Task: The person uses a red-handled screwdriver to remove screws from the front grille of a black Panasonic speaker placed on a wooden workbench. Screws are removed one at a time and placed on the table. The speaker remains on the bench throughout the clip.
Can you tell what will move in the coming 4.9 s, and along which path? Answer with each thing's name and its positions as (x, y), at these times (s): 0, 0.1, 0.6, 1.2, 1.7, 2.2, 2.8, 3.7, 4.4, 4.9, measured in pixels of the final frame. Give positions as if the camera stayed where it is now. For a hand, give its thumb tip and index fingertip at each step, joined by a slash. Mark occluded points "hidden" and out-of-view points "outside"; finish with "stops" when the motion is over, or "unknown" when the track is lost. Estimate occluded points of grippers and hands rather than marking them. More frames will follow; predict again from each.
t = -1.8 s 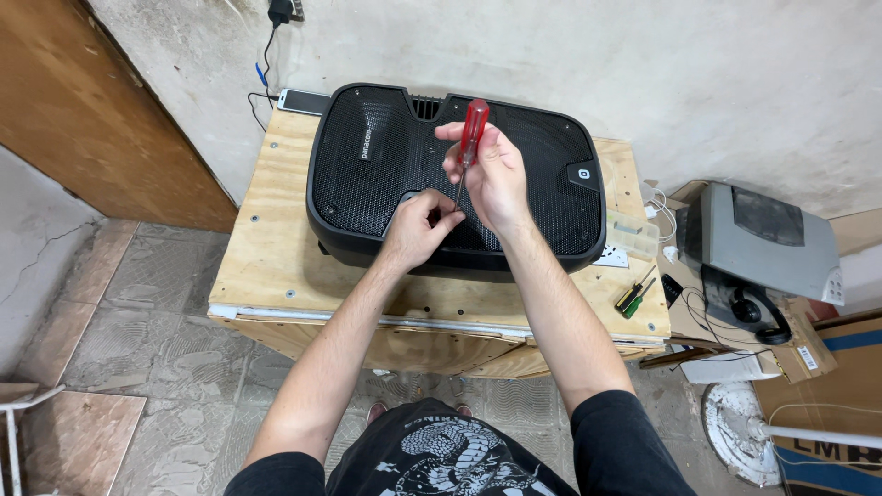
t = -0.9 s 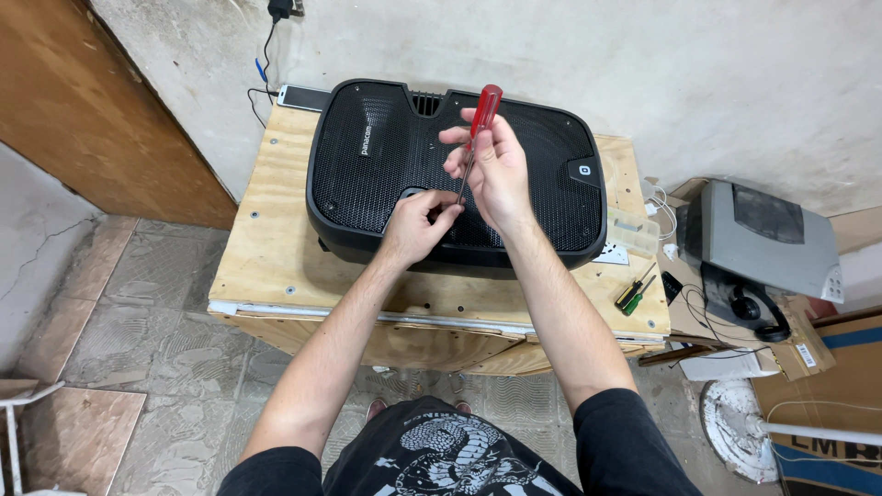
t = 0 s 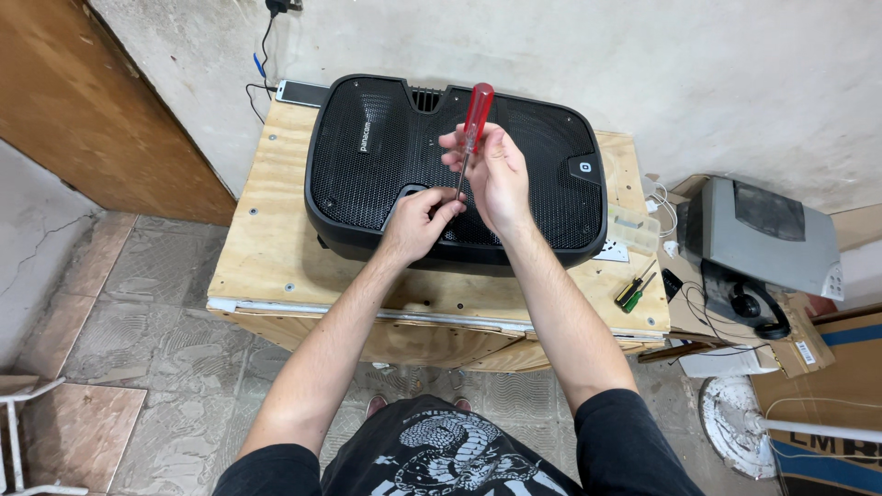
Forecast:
red-handled screwdriver: (469, 145) (463, 140) (451, 139) (435, 115) (458, 121) (480, 148) (458, 150) (434, 149) (455, 143) (388, 101)
small metal screw: hidden hidden hidden (447, 222) (461, 213) (569, 226) (622, 270) (593, 278) hidden hidden
left hand: (458, 202)/(464, 194) (458, 201)/(461, 196) (458, 202)/(454, 200) (440, 188)/(437, 193) (449, 191)/(442, 198) (439, 197)/(439, 201) (421, 199)/(421, 209) (402, 197)/(401, 208) (416, 195)/(420, 204) (367, 174)/(378, 182)
right hand: (502, 128)/(460, 125) (489, 134)/(465, 129) (453, 226)/(460, 215) (450, 223)/(450, 219) (465, 212)/(461, 208) (566, 228)/(570, 208) (628, 276)/(619, 272) (601, 282)/(595, 279) (615, 226)/(610, 219) (411, 99)/(414, 73)

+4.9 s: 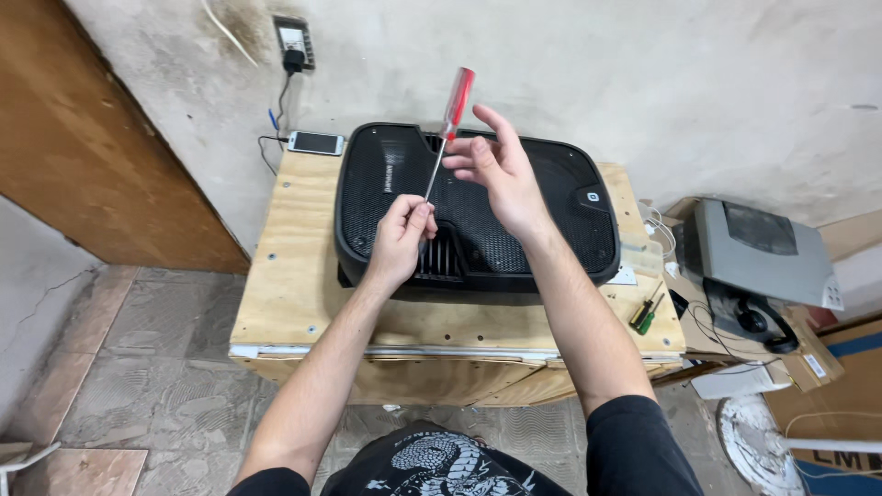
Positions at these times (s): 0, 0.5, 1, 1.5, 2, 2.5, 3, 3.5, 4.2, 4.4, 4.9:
red-handled screwdriver: (446, 135) (427, 148) (429, 153) (424, 152) (415, 153) (407, 156) (409, 158) (401, 162) stops
left hand: (424, 203)/(433, 211) (417, 206)/(419, 208) (417, 204)/(420, 212) (417, 204)/(418, 214) (409, 198)/(416, 208) (405, 203)/(420, 217) (404, 203)/(414, 223) stops
right hand: (477, 139)/(475, 111) (432, 104)/(415, 102) (440, 107)/(421, 110) (431, 109)/(412, 114) (418, 95)/(400, 111) (398, 96)/(402, 143) (401, 102)/(399, 125) (409, 108)/(398, 114) (414, 100)/(381, 114) (393, 114)/(399, 118) (408, 114)/(395, 110)

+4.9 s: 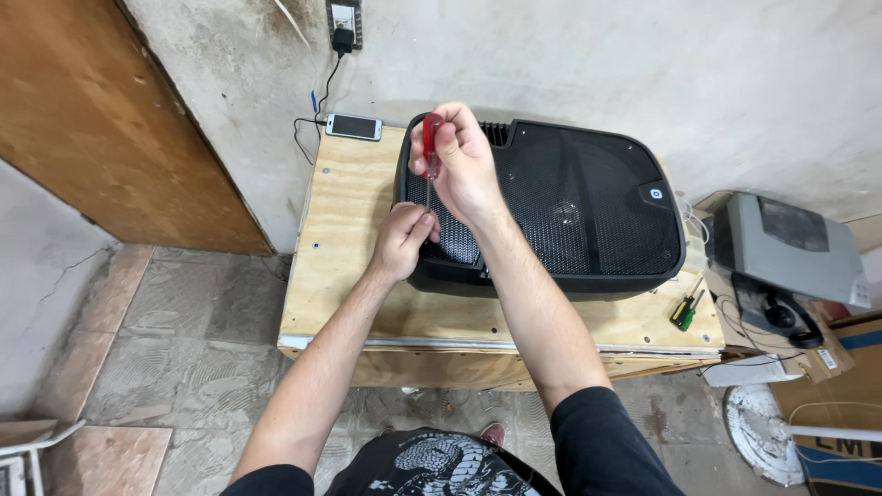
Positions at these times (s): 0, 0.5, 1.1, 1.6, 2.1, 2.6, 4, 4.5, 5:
red-handled screwdriver: (431, 169) (435, 168) (433, 165) (428, 165) (434, 167) (442, 166) (447, 174) stops
left hand: (432, 212)/(438, 232) (431, 209)/(439, 229) (429, 208)/(439, 228) (431, 212)/(441, 227) (432, 215)/(440, 232) (431, 218)/(440, 221) (444, 192)/(452, 170) (450, 192)/(452, 174) (454, 180)/(448, 185)
right hand: (450, 122)/(430, 118) (449, 120)/(433, 120) (447, 124)/(429, 123) (441, 121)/(419, 125) (449, 124)/(423, 127) (471, 108)/(436, 146) (441, 170)/(419, 145) (439, 155)/(463, 145) (463, 142)/(485, 148)

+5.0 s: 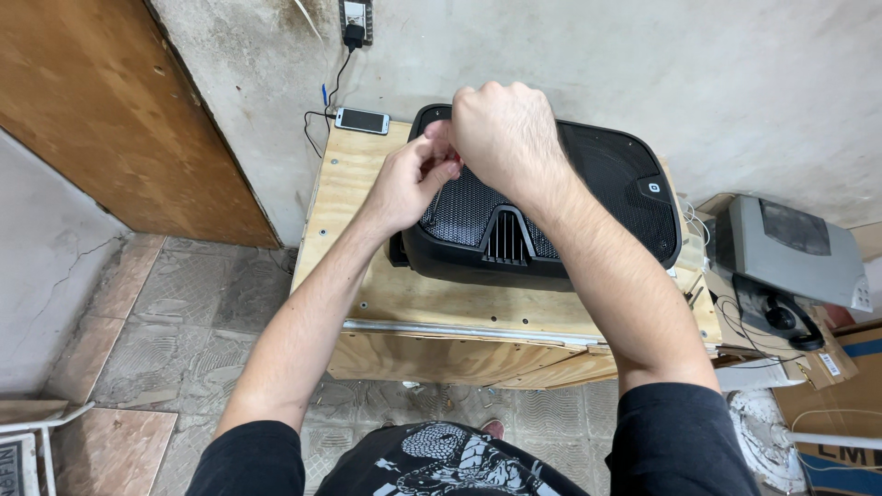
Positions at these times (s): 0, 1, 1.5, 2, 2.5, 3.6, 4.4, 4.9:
red-handled screwdriver: (452, 160) (454, 154) (451, 157) (447, 156) (449, 151) (455, 154) (443, 151) (418, 153)
left hand: (456, 165)/(450, 169) (458, 161)/(463, 152) (475, 171)/(456, 151) (469, 169)/(451, 164) (454, 160)/(451, 156) (461, 162)/(453, 161) (455, 162)/(453, 142) (454, 147)/(417, 147)
right hand: (464, 128)/(486, 134) (463, 140)/(453, 144) (450, 141)/(471, 142) (424, 131)/(480, 127) (458, 144)/(442, 135) (463, 156)/(456, 159) (480, 144)/(459, 113) (429, 225)/(433, 220)

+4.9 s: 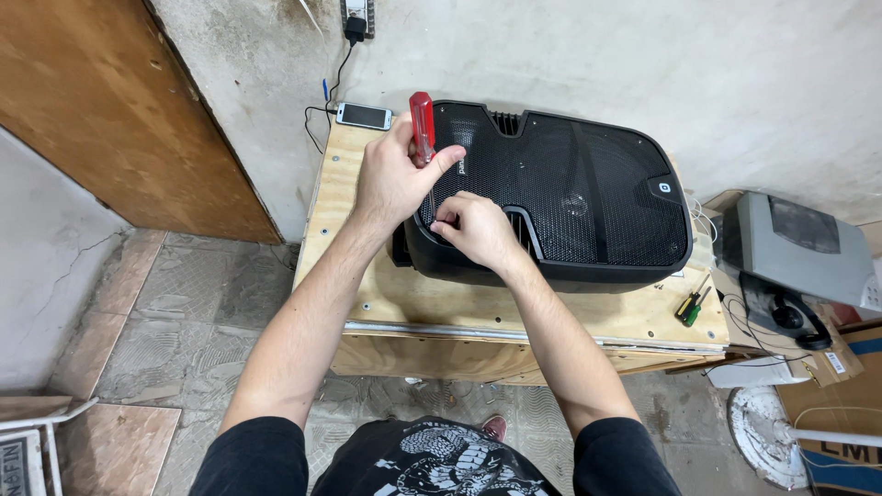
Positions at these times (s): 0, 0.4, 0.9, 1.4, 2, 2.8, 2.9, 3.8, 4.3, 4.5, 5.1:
red-handled screwdriver: (425, 154) (418, 140) (525, 187) (552, 206) (537, 200) (534, 206) (534, 205) (532, 204) (537, 201) (540, 202) (533, 197)
small metal screw: (433, 225) (452, 210) (589, 249) (717, 286) (685, 297) (658, 294) (659, 293) (657, 292) (660, 289) (660, 289) hidden
left hand: (462, 148)/(424, 149) (447, 134)/(424, 126) (546, 201)/(550, 182) (577, 232)/(568, 205) (555, 226)/(549, 202) (554, 222)/(542, 204) (552, 221)/(542, 204) (550, 221)/(540, 204) (556, 219)/(546, 202) (558, 220)/(551, 202) (552, 215)/(550, 195)
right hand: (435, 227)/(438, 221) (452, 209)/(456, 208) (523, 241)/(534, 239) (683, 281)/(690, 275) (685, 303)/(678, 300) (662, 301)/(662, 302) (663, 302)/(662, 303) (662, 299)/(662, 297) (669, 300)/(668, 299) (674, 292)/(676, 296) (687, 251)/(688, 249)

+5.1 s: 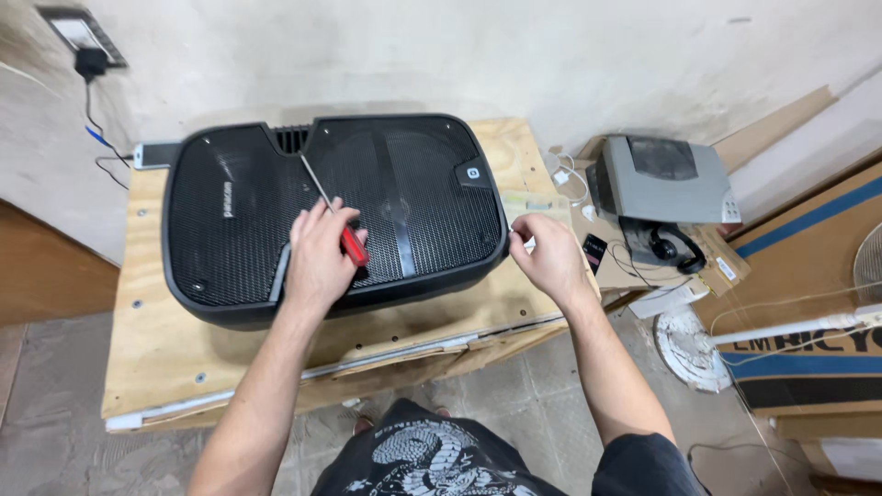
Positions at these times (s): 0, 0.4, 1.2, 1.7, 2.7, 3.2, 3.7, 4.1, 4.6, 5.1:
red-handled screwdriver: (338, 220) (423, 186) (483, 70) (478, 64) (475, 63) (473, 64) (480, 62) (476, 61) (474, 61) (468, 63)
left hand: (365, 234)/(357, 213) (422, 192)/(434, 165) (468, 118)/(469, 112) (466, 119)/(470, 114) (463, 121)/(466, 120) (464, 121)/(464, 119) (463, 124)/(462, 122) (465, 119)/(468, 115) (463, 120)/(465, 120) (462, 123)/(459, 124)
right hand: (513, 235)/(514, 233) (425, 219)/(421, 176) (479, 49)/(488, 39) (473, 43)/(483, 35) (477, 15)/(470, 14) outside/(463, 27) (477, 12)/(485, 20) (489, 10)/(479, 7) (479, 21)/(478, 5) (460, 26)/(468, 6)

